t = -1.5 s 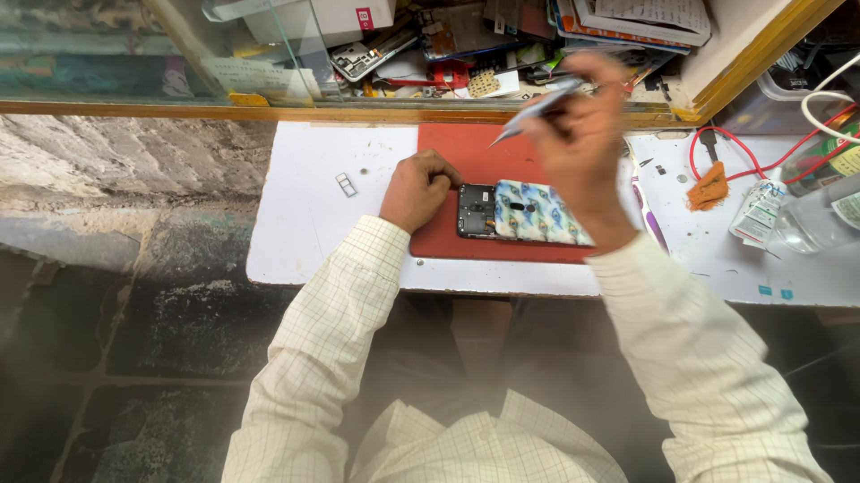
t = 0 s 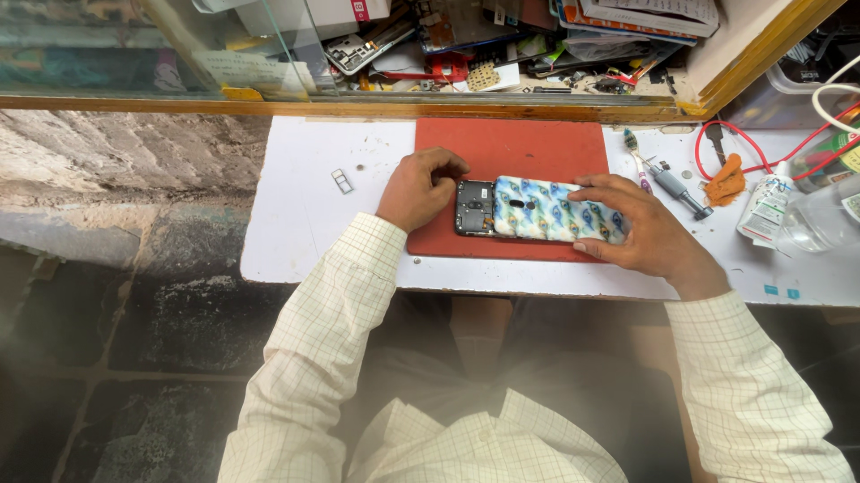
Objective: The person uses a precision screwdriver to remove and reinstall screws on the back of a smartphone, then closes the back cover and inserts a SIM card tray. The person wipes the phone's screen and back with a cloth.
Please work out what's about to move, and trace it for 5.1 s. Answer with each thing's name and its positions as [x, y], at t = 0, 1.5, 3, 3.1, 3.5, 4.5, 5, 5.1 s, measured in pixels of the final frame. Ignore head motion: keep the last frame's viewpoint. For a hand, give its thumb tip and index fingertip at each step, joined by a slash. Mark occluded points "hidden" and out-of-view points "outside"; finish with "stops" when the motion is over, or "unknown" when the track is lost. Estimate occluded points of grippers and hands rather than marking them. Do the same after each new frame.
black smartphone: [519, 212] [520, 211] [521, 182] [524, 177] [522, 167] [528, 168] [642, 200] [647, 207]
blue and white patterned back cover: [559, 211] [520, 209] [524, 178] [522, 171] [509, 161] [521, 161] [642, 193] [647, 200]
left hand: [444, 180]/[463, 169] [448, 181]/[463, 171] [487, 185]/[490, 162] [487, 180]/[487, 156] [475, 164]/[480, 143] [320, 145]/[298, 130] [169, 137]/[162, 119] [352, 157]/[345, 136]
right hand: [577, 253]/[572, 200] [538, 248]/[529, 205] [542, 197]/[540, 170] [524, 191]/[523, 163] [496, 171]/[497, 154] [575, 174]/[578, 160] [679, 224]/[688, 216] [682, 231]/[693, 223]

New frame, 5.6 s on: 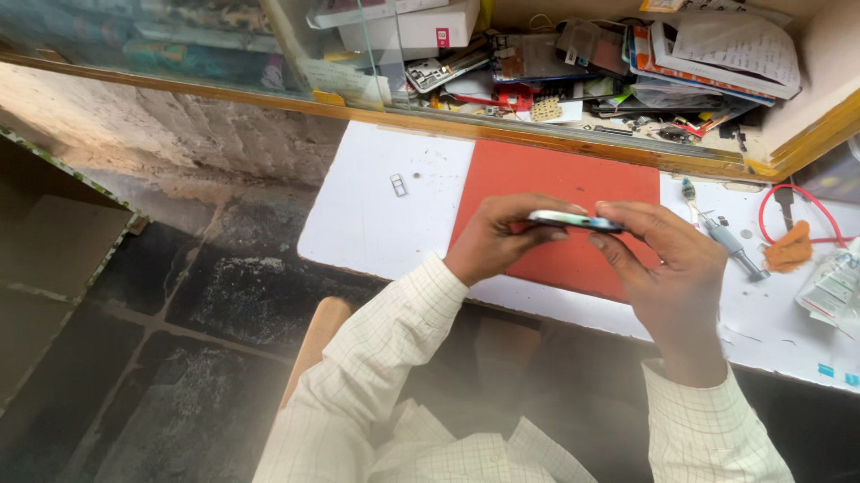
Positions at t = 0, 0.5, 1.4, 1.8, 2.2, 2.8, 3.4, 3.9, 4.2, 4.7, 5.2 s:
black smartphone: [572, 224] [551, 217] [567, 224] [553, 222] [554, 234] [557, 239] [538, 227] [539, 225] [548, 228] [555, 226] [586, 231]
blue and white patterned back cover: [572, 217] [553, 208] [566, 219] [554, 209] [554, 226] [558, 231] [535, 219] [534, 219] [549, 222] [555, 217] [587, 223]
left hand: [561, 236]/[573, 209] [535, 215]/[542, 192] [549, 234]/[563, 207] [514, 212]/[510, 193] [525, 230]/[527, 215] [524, 232]/[525, 217] [523, 227]/[521, 214] [519, 227]/[517, 213] [504, 220]/[504, 208] [508, 217]/[505, 207] [556, 226]/[565, 204]
right hand: [592, 237]/[603, 206] [577, 233]/[590, 206] [570, 231]/[573, 206] [592, 236]/[605, 216] [584, 250]/[593, 226] [600, 253]/[601, 232] [540, 231]/[544, 216] [538, 231]/[542, 218] [567, 237]/[571, 219] [596, 244]/[609, 219] [581, 242]/[597, 214]

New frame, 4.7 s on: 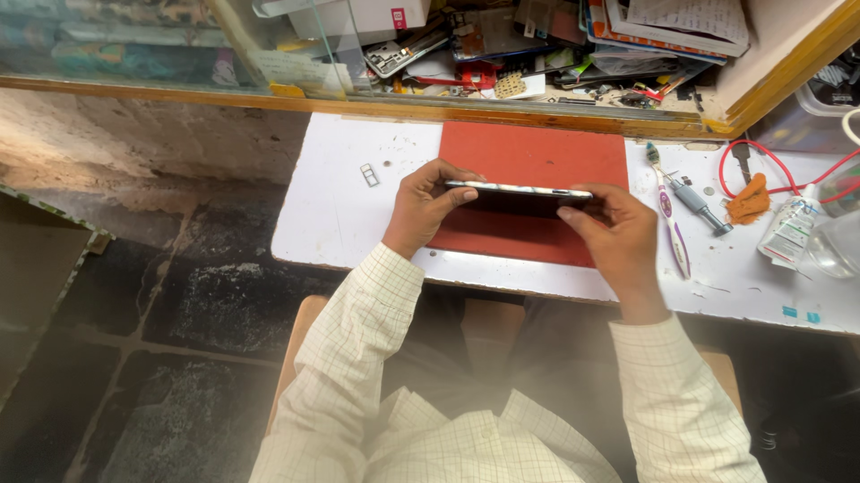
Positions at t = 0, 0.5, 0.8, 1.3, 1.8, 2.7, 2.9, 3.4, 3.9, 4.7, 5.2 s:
black smartphone: [519, 199] [548, 200] [543, 200] [537, 193] [534, 206] [525, 201] [529, 200] [536, 205] [535, 196] [540, 190] [537, 198]
blue and white patterned back cover: [519, 189] [548, 192] [544, 192] [532, 173] [534, 199] [520, 195] [525, 194] [537, 197] [535, 185] [542, 182] [537, 192]
left hand: [473, 194]/[468, 184] [518, 198]/[525, 175] [516, 197]/[519, 177] [506, 189]/[508, 168] [501, 205]/[503, 186] [500, 202]/[500, 187] [501, 202]/[500, 186] [500, 202]/[499, 187] [491, 191]/[489, 174] [473, 179]/[486, 162] [469, 188]/[483, 175]
right hand: [560, 212]/[570, 187] [544, 211]/[556, 181] [563, 213]/[572, 185] [552, 224]/[565, 190] [553, 216]/[559, 194] [522, 204]/[529, 194] [530, 205]/[538, 193] [582, 215]/[590, 195] [585, 207]/[595, 188] [593, 202]/[606, 185] [573, 210]/[587, 198]

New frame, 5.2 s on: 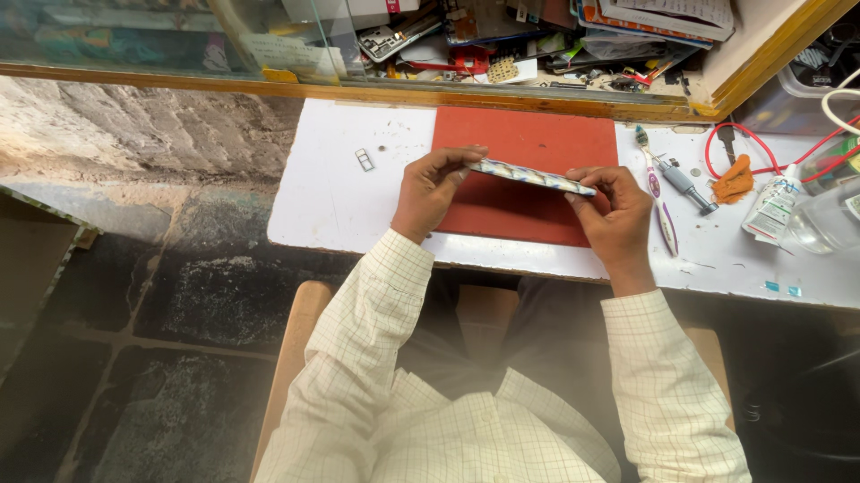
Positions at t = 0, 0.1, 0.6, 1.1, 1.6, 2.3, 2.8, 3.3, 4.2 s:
black smartphone: [531, 180] [528, 179] [520, 136] [543, 152] [542, 156] [544, 155] [542, 158] [533, 173] [531, 178]
SIM card tray: [364, 160] [364, 160] [364, 160] [364, 160] [360, 158] [362, 155] [382, 156] [486, 147] [496, 143]
left hand: [464, 171]/[478, 158] [464, 169]/[476, 154] [440, 155]/[437, 132] [356, 157]/[360, 135] [376, 166]/[352, 169] [362, 163]/[350, 166] [375, 156]/[372, 159] [467, 145]/[457, 149] [471, 146]/[464, 145]
right hand: [566, 192]/[580, 179] [555, 194]/[568, 178] [527, 154]/[537, 135] [555, 146]/[551, 131] [552, 147]/[550, 132] [553, 146]/[550, 132] [553, 148]/[546, 133] [542, 160]/[530, 132] [538, 164]/[528, 133]

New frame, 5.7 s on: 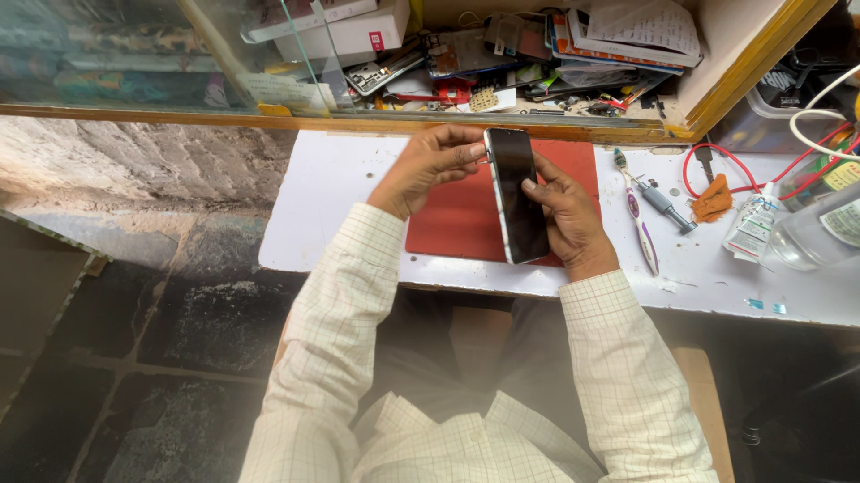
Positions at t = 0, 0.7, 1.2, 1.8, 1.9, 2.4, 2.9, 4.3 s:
black smartphone: [516, 196] [517, 201] [525, 207] stops
small orange cloth: [712, 200] [712, 200] [712, 200] [750, 186] [756, 183] [794, 169] outside [601, 231]
left hand: [478, 147]/[481, 140] [500, 159]/[504, 130] [476, 239]/[480, 155] [481, 244]/[476, 179] [480, 244]/[477, 177] [482, 240]/[479, 171] [475, 240]/[474, 174] [471, 239]/[471, 171]
right hand: [523, 187]/[517, 152] [524, 190]/[515, 151] [521, 203]/[508, 179] [693, 195]/[715, 195] [709, 194]/[715, 192] [821, 172]/[804, 156] outside [612, 239]/[610, 225]

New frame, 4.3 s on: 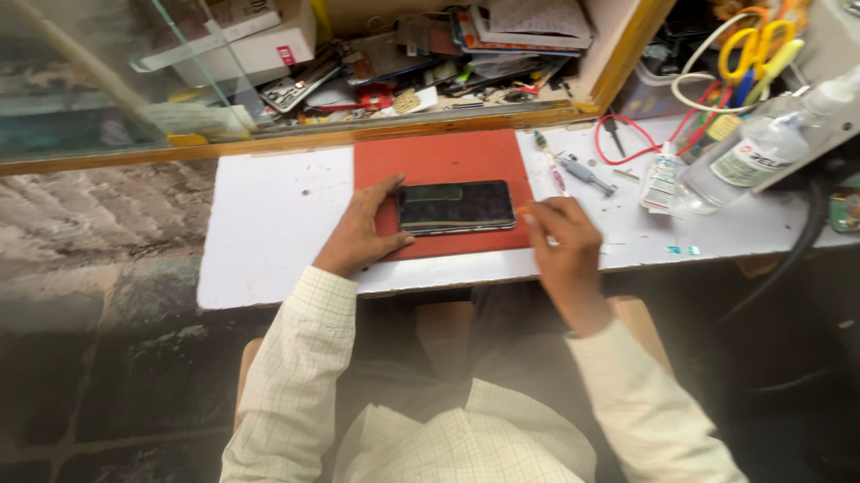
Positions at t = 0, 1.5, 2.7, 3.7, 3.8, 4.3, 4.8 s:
small orange cloth: [524, 212] hidden [480, 216] [410, 203] [465, 187] [440, 187] [497, 193]
right hand: [535, 218]/[531, 206] [376, 278]/[397, 214] [444, 262]/[484, 211] [382, 252]/[419, 199] [428, 227]/[469, 182] [404, 233]/[442, 183] [463, 234]/[503, 190]

